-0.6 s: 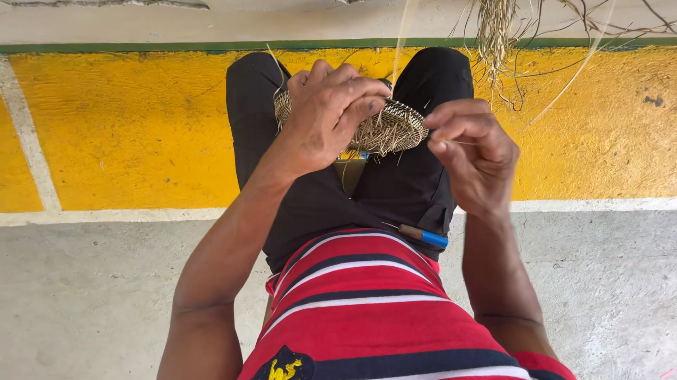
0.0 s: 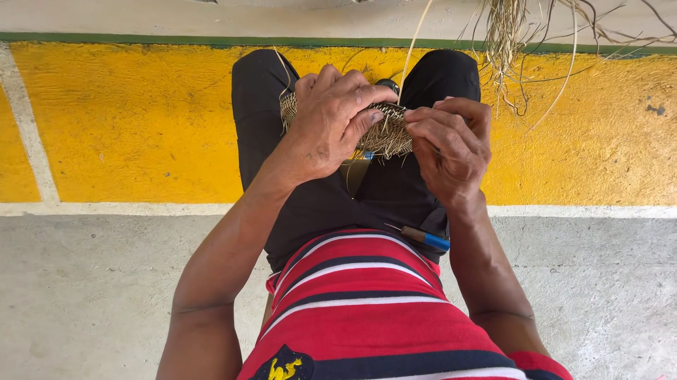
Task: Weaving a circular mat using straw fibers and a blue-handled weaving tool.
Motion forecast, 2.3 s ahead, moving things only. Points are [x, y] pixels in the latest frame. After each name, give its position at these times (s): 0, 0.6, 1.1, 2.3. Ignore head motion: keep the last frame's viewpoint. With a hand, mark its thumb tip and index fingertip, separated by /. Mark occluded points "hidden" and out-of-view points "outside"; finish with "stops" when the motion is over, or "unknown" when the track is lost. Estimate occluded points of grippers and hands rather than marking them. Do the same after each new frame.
circular woven straw mat: [362, 127] [367, 129] [362, 152] [372, 149]
long pale straw strand: [574, 44] [389, 60] [478, 146] [374, 210]
left hand: [379, 118]/[395, 98] [382, 122]/[393, 93] [370, 170]/[378, 158] [368, 158]/[400, 148]
right hand: [406, 124]/[411, 126] [399, 129]/[404, 121] [392, 133]/[389, 122] [411, 75]/[398, 77]

